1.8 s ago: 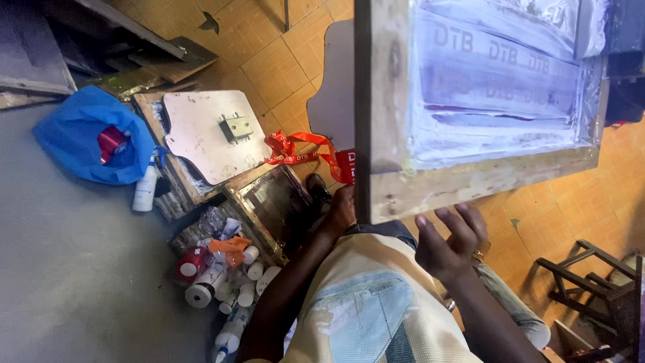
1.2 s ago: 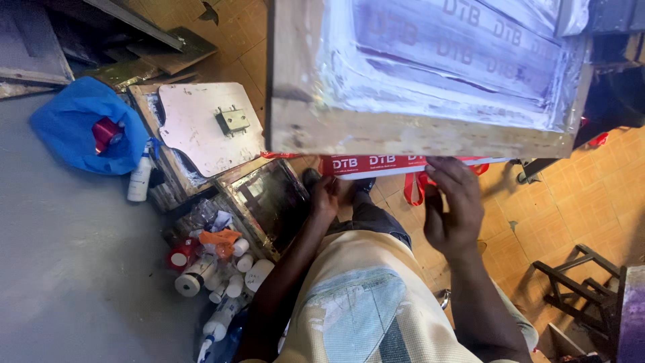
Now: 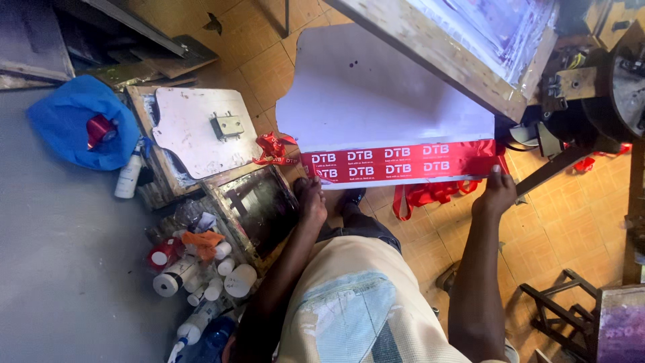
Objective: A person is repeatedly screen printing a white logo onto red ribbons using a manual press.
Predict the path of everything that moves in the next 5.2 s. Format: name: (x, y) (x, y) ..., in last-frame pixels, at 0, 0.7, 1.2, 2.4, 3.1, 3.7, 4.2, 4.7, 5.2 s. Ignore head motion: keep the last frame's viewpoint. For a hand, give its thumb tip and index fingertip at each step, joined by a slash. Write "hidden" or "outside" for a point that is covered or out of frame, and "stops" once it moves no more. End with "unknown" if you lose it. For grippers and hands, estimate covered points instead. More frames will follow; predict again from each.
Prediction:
red satin ribbon: (403, 170) (412, 173) (361, 178) (344, 181) (347, 183) stops
left hand: (319, 178)/(315, 180) (259, 185)/(258, 184) (217, 198)/(221, 200) (183, 196)/(186, 196) (200, 203)/(197, 198) (196, 200)/(200, 207) (190, 195)/(198, 193) (197, 197)/(198, 195) (200, 196)/(203, 198)
right hand: (494, 168)/(494, 174) (563, 172)/(564, 166) (484, 182)/(479, 177) (486, 169)/(488, 174) (486, 170)/(492, 175) (490, 170)/(494, 176) (490, 167)/(498, 180) stops

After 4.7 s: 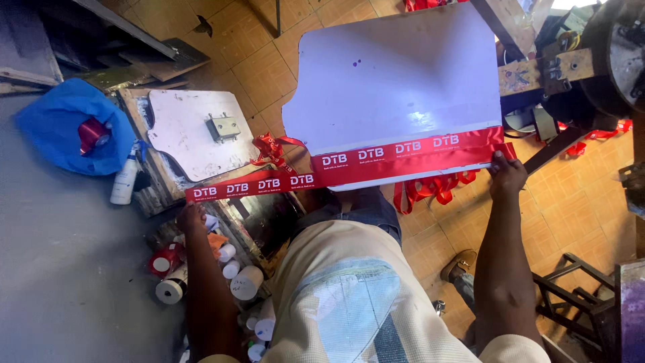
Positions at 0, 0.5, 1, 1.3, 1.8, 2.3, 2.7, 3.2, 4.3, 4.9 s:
red satin ribbon: (353, 175) (355, 174) (366, 170) (377, 168) (379, 174) (369, 176) stops
red satin ribbon: (405, 149) (405, 149) (405, 149) (405, 149) (405, 149) (406, 153) (406, 154) (410, 155) (359, 163) (346, 164)
left hand: (196, 198)/(196, 196) (199, 196)/(202, 198) (326, 185)/(322, 176) (358, 196)/(355, 182) (336, 194)/(332, 182) (307, 164)/(312, 169) (312, 172)/(314, 174) (318, 178)/(319, 183) (200, 193)/(200, 194) (179, 196)/(189, 198)
right hand: (499, 147)/(507, 161) (495, 147)/(505, 160) (396, 172)/(406, 166) (380, 194)/(377, 176) (493, 154)/(503, 154) (501, 138)/(501, 145) (509, 135)/(491, 137) (523, 136)/(526, 135) (501, 151)/(504, 138) (498, 137)/(502, 136)

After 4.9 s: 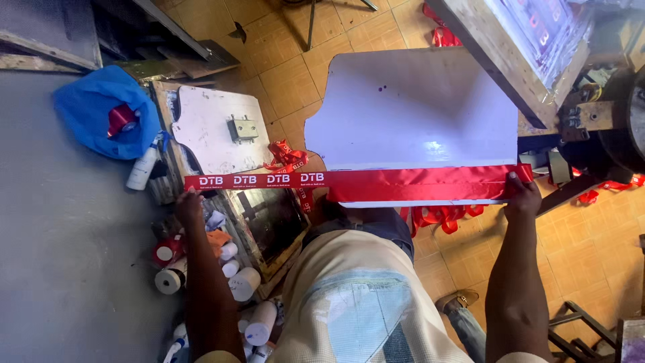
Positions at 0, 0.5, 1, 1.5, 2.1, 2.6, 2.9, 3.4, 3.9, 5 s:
wooden screen printing frame: (529, 40) (529, 40) (529, 40) (529, 40) (529, 40) (529, 40) (529, 40) outside (460, 8) (417, 145)
red satin ribbon: (358, 178) (357, 176) (359, 175) (357, 174) (364, 181) (374, 180) (379, 176) (379, 176) (379, 176) hidden
left hand: (191, 188)/(200, 192) (189, 185)/(196, 187) (188, 183)/(193, 187) (188, 178)/(191, 184) (264, 179)/(252, 175) (347, 196)/(346, 182) (342, 191)/(341, 183) (349, 191)/(348, 190) (339, 195)/(339, 193) (299, 220)/(303, 220)
right hand: (511, 172)/(515, 172) (512, 171)/(517, 175) (510, 171)/(515, 177) (508, 171)/(513, 177) (458, 181)/(462, 186) (418, 187)/(422, 179) (474, 156)/(485, 154) (519, 118)/(524, 117) (486, 165)/(498, 158) (440, 225)/(456, 233)

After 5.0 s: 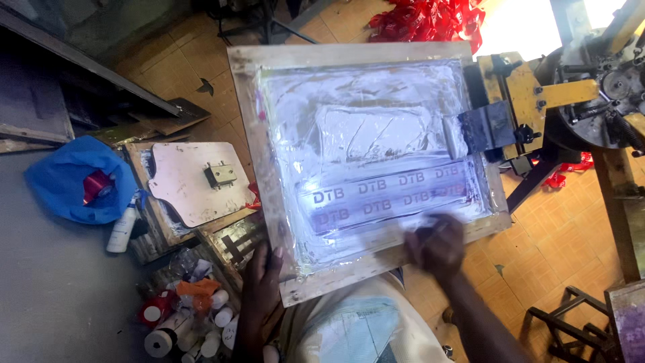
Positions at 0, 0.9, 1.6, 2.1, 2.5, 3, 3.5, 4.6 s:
dark squeegee: (482, 129) (422, 157) (445, 166) (302, 200) (415, 185) (442, 182) (425, 185) (430, 182)
left hand: (279, 249)/(284, 249) (281, 221)/(283, 221) (282, 220)/(285, 223) (282, 226)/(286, 234) (283, 223)/(285, 233) (281, 226)/(286, 234) (287, 227)/(289, 235) (286, 230)/(287, 237)
right hand: (409, 230)/(425, 235) (428, 168)/(433, 154) (449, 179)/(453, 175) (308, 220)/(307, 207) (431, 199)/(435, 194) (450, 193)/(459, 188) (434, 193)/(442, 193) (437, 188)/(447, 180)

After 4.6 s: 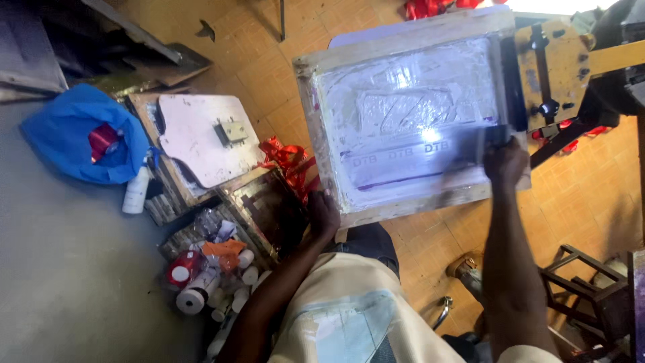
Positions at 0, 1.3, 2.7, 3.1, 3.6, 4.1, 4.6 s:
wooden screen printing frame: (410, 121) (421, 110) (418, 100) (417, 100) (416, 99) stops
dark squeegee: (484, 141) (511, 109) (506, 100) stops
left hand: (327, 190)/(326, 197) (325, 192)/(328, 200) (319, 174)/(321, 186) (318, 173)/(318, 180) (315, 169)/(316, 176) (316, 167)/(319, 179) (317, 194)/(323, 198)
right hand: (490, 147)/(501, 139) (504, 113)/(518, 104) (364, 215)/(356, 210) (361, 217)/(353, 210) (359, 207)/(353, 202) (360, 208)/(354, 201) (354, 206)/(348, 201)

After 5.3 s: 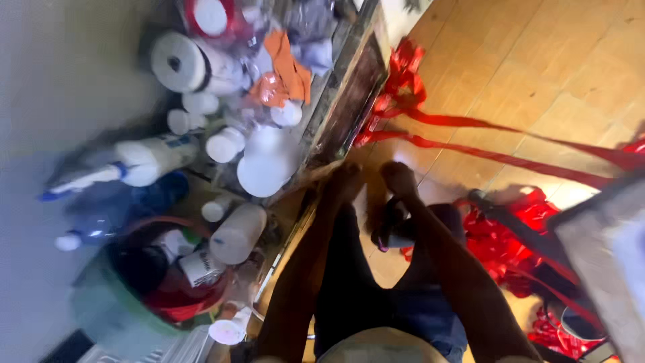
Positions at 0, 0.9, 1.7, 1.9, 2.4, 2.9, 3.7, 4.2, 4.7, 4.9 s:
wooden screen printing frame: (610, 257) (610, 257) (610, 257) (610, 257) (610, 257) (610, 257) (610, 257) outside outside outside
red satin ribbon: (494, 157) (497, 179) (468, 190) (440, 170) (513, 145) (513, 145) hidden hidden hidden hidden
left hand: (365, 167)/(364, 173) (383, 159)/(379, 164) (379, 94)/(389, 90) (381, 107)/(387, 102) (394, 108)/(395, 112) (473, 124)/(474, 136) (531, 112)/(516, 155) (619, 114)/(565, 152) outside/(591, 139) outside
right hand: (386, 168)/(386, 167) (386, 159)/(387, 168) outside/(493, 1) outside/(487, 13) (406, 111)/(407, 110) (481, 124)/(475, 129) (621, 148)/(581, 142) outside/(641, 182) outside outside

